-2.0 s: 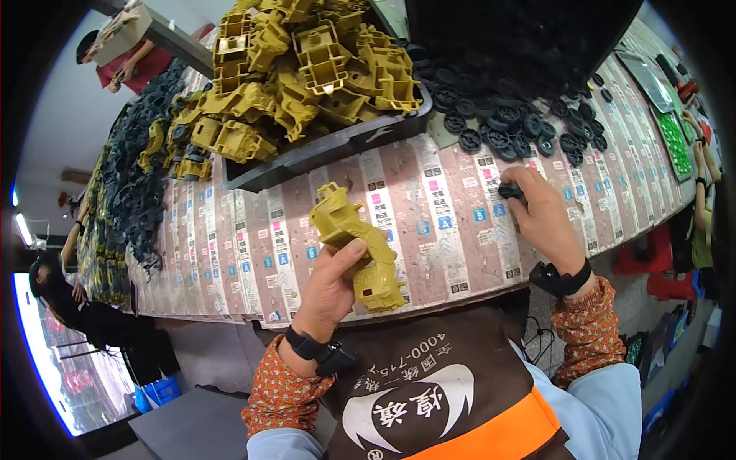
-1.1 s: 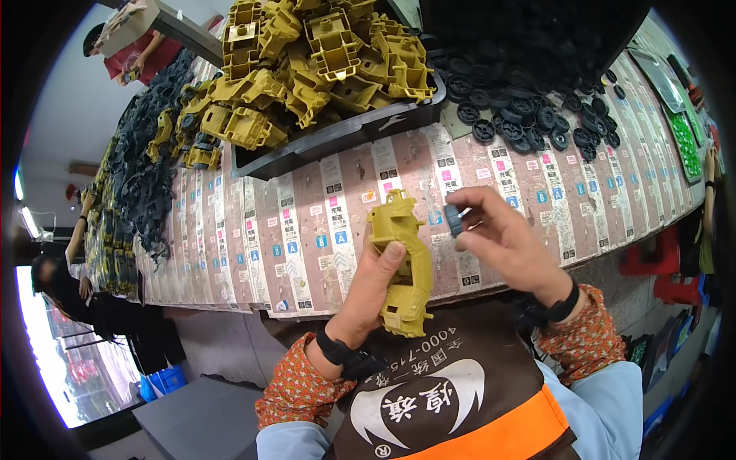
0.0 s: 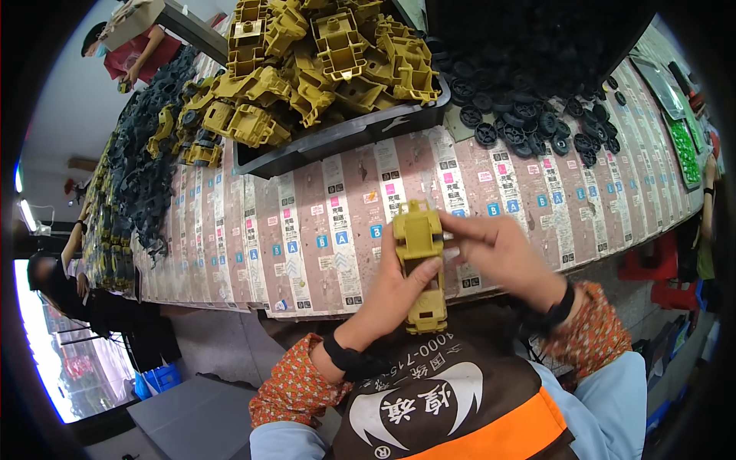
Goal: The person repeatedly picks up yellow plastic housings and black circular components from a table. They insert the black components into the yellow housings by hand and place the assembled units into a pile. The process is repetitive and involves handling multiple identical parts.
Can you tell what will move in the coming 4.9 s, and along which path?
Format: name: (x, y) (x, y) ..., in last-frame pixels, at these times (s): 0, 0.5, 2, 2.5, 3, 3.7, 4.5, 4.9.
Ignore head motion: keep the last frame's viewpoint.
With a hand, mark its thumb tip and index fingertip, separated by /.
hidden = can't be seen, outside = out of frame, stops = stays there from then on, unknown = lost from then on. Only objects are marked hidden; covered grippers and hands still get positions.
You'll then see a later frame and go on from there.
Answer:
yellow plastic toy car housing: (421, 264) (367, 230) (395, 221) (426, 225) (375, 243) (397, 258) (413, 263) (425, 269)
black plastic wheel: (439, 235) (361, 182) (416, 188) (472, 250) (359, 285) (382, 304) (404, 314) (391, 300)
black plastic wheel: (485, 135) (481, 138) hidden (384, 255) hidden hidden (390, 219) (410, 223)
black plastic wheel: (470, 116) (470, 116) (470, 116) (470, 116) (470, 114) (433, 195) (431, 211) (447, 222)
left hand: (437, 257)/(412, 219) (369, 213)/(361, 196) (412, 224)/(380, 189) (378, 235)/(373, 165) (342, 195)/(381, 176) (389, 219)/(386, 185) (412, 232)/(388, 188) (434, 240)/(411, 194)
right hand: (460, 244)/(436, 214) (485, 150)/(486, 131) (455, 258)/(432, 221) (487, 201)/(473, 208) (475, 116)/(476, 106) (438, 202)/(435, 185) (439, 226)/(430, 206) (457, 239)/(447, 221)

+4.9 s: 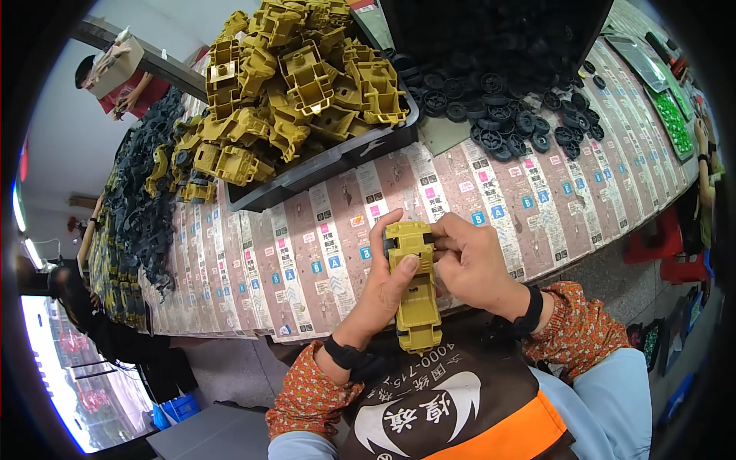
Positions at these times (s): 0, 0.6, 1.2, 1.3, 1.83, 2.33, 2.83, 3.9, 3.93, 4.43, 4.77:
yellow plastic toy car housing: (414, 284) (372, 254) (364, 254) (363, 256) (355, 260) (354, 259) (253, 248) hidden hidden hidden hidden
yellow plastic toy car housing: hidden hidden hidden hidden hidden hidden hidden (180, 84) (183, 94) (334, 233) (369, 262)
black plastic wheel: (385, 316) (366, 298) (365, 298) hidden hidden hidden hidden hidden hidden hidden hidden
black plastic wheel: (392, 244) (333, 214) (322, 219) (318, 225) (307, 241) (316, 255) hidden hidden hidden hidden hidden
black plastic wheel: (429, 238) (369, 203) (352, 204) (348, 210) (333, 212) (339, 222) hidden hidden hidden hidden hidden
black plastic wheel: hidden (481, 135) (480, 198) (453, 222) (411, 269) (399, 267) hidden hidden hidden hidden hidden
black plastic wheel: hidden hidden hidden hidden hidden hidden hidden hidden hidden (521, 144) (517, 175)
left hand: (418, 257)/(395, 213) (369, 238)/(373, 222) (360, 240)/(367, 224) (359, 243)/(367, 225) (360, 247)/(356, 225) (364, 254)/(346, 231) (235, 234)/(249, 223) (167, 90)/(168, 77) (164, 99)/(170, 82) (284, 268)/(338, 226) (329, 289)/(380, 249)
right hand: (444, 252)/(432, 236) (489, 146)/(496, 132) (480, 212)/(473, 184) (463, 237)/(451, 211) (423, 278)/(406, 253) (433, 310)/(403, 261) (404, 291)/(371, 271) (497, 265)/(484, 254) (508, 255)/(494, 244) (528, 150)/(523, 134) (524, 171)/(520, 152)

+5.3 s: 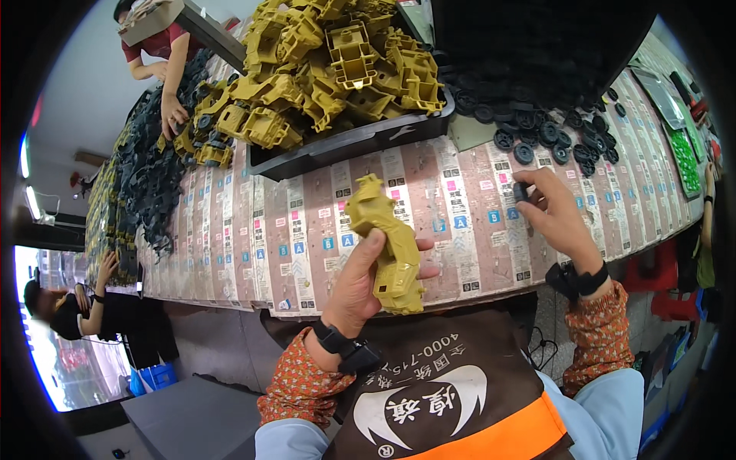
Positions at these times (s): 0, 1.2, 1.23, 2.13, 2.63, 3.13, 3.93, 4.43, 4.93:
yellow plastic toy car housing: (385, 244) (414, 259) (415, 259) (421, 256) (369, 234) (374, 231) (408, 232) (429, 221) (389, 249)
black plastic wheel: (521, 192) (439, 225) (440, 225) (442, 224) (367, 186) (371, 187) (427, 229) (463, 258) (376, 290)
black plastic wheel: (504, 140) (504, 140) (504, 140) (504, 140) (478, 199) (428, 258) (399, 240) (380, 227) (384, 222)
black plastic wheel: (524, 153) (524, 153) (524, 153) (524, 153) (524, 153) (524, 153) (524, 153) (524, 153) (500, 142)
left hand: (371, 234)/(402, 218) (425, 256)/(406, 224) (426, 256)/(406, 223) (432, 253)/(419, 225) (369, 222)/(383, 213) (391, 228)/(376, 208) (424, 239)/(404, 204) (359, 234)/(368, 181) (358, 206)/(388, 189)
right hand: (521, 209)/(515, 180) (445, 246)/(439, 208) (445, 247)/(438, 209) (494, 201)/(483, 175) (483, 218)/(475, 191) (439, 276)/(427, 241) (467, 248)/(453, 217) (483, 235)/(478, 227) (510, 142)/(499, 132)

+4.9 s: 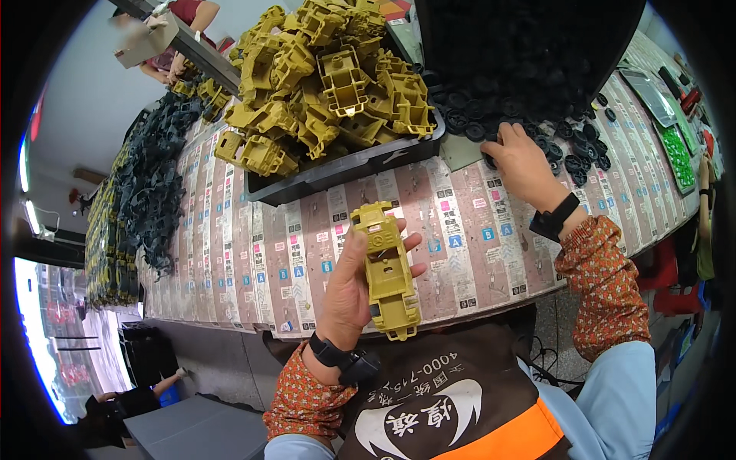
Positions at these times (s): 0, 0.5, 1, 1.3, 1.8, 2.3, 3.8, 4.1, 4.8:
yellow plastic toy car housing: (386, 270) (410, 283) (421, 286) (423, 294) (421, 288) (408, 290) (361, 277) (357, 275) (300, 280)
black plastic wheel: (382, 244) (387, 238) (401, 252) (414, 251) (401, 246) (387, 246) (313, 254) (306, 262) hidden
black plastic wheel: (492, 159) (438, 228) (440, 248) (448, 255) (441, 244) (426, 244) (350, 230) (343, 232) hidden
left hand: (355, 230)/(384, 212) (419, 256)/(398, 212) (437, 272)/(404, 223) (443, 277)/(421, 226) (437, 270)/(411, 220) (424, 270)/(393, 216) (344, 254)/(341, 227) (347, 255)/(339, 229) (277, 261)/(250, 248)
right hand: (503, 159)/(491, 150) (444, 233)/(440, 213) (451, 265)/(442, 244) (460, 269)/(452, 255) (462, 257)/(440, 234) (486, 175)/(473, 168) (423, 309)/(405, 278) (425, 298)/(411, 269) (385, 325)/(347, 286)

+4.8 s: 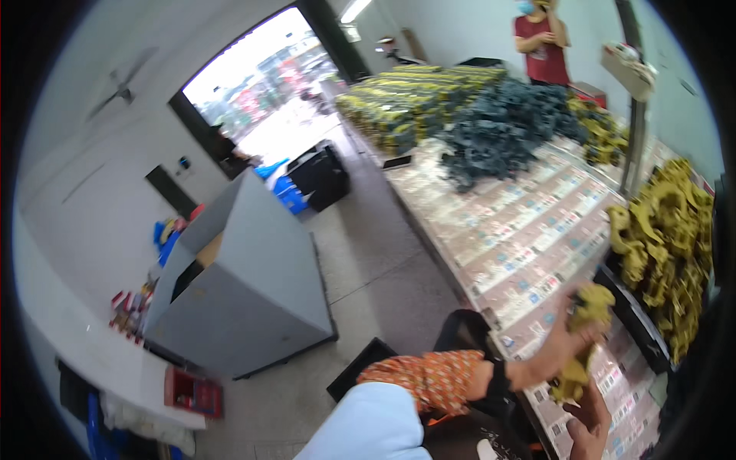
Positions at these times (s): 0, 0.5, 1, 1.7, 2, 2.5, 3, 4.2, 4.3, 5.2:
yellow plastic toy car housing: (581, 343) (580, 164) hidden hidden hidden hidden hidden hidden hidden hidden
yellow plastic toy car housing: hidden hidden hidden (698, 265) (626, 403) (601, 398) (583, 400) (584, 403) (584, 401) (583, 408)
black plastic wheel: hidden hidden hidden hidden hidden hidden hidden (651, 409) (649, 411) (615, 411)
left hand: (595, 322)/(579, 286) (563, 142)/(572, 148) (632, 158)/(629, 152) (680, 304)/(703, 290) (588, 430)/(600, 441) (616, 382)/(618, 384) (598, 388)/(598, 386) (601, 394)/(602, 387) (600, 391)/(603, 383) (598, 393)/(597, 402)
right hand: (573, 417)/(584, 376) (611, 451)/(614, 438) outside/(615, 456) (619, 455)/(617, 446) (632, 421)/(627, 407) (649, 408)/(659, 398) (666, 395)/(686, 372) (651, 413)/(657, 407) (651, 417)/(658, 409) (606, 421)/(623, 402)

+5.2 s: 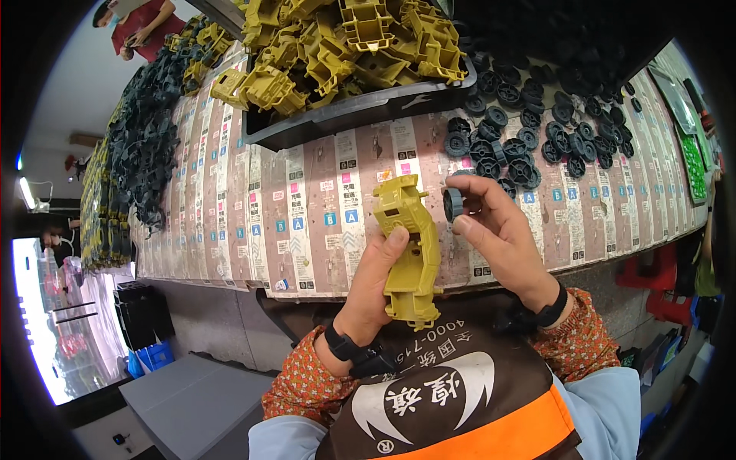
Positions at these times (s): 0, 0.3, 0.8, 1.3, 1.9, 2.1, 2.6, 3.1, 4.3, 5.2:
yellow plastic toy car housing: (409, 251) (415, 257) (424, 266) (436, 272) (404, 248) (392, 241) (380, 234) (390, 240) (384, 249) (385, 266)
black plastic wheel: (453, 205) (446, 205) (444, 222) (456, 232) (415, 193) (389, 186) (371, 180) (384, 185) (376, 193) hidden
black plastic wheel: (521, 171) (521, 171) (521, 171) (521, 171) (502, 191) (504, 206) (497, 244) (466, 259) (439, 272) hidden
left hand: (397, 227)/(422, 219) (417, 242)/(417, 219) (432, 255)/(422, 226) (447, 264)/(434, 235) (404, 232)/(412, 220) (386, 225)/(395, 212) (368, 217)/(389, 211) (383, 225)/(400, 217) (398, 248)/(372, 220) (378, 265)/(375, 229)
right hand: (458, 225)/(450, 185) (451, 224)/(444, 183) (456, 258)/(446, 203) (477, 276)/(456, 210) (507, 197)/(505, 175) (506, 215)/(504, 195) (499, 259)/(487, 224) (476, 276)/(464, 241) (459, 313)/(436, 266) (492, 176)/(484, 163)

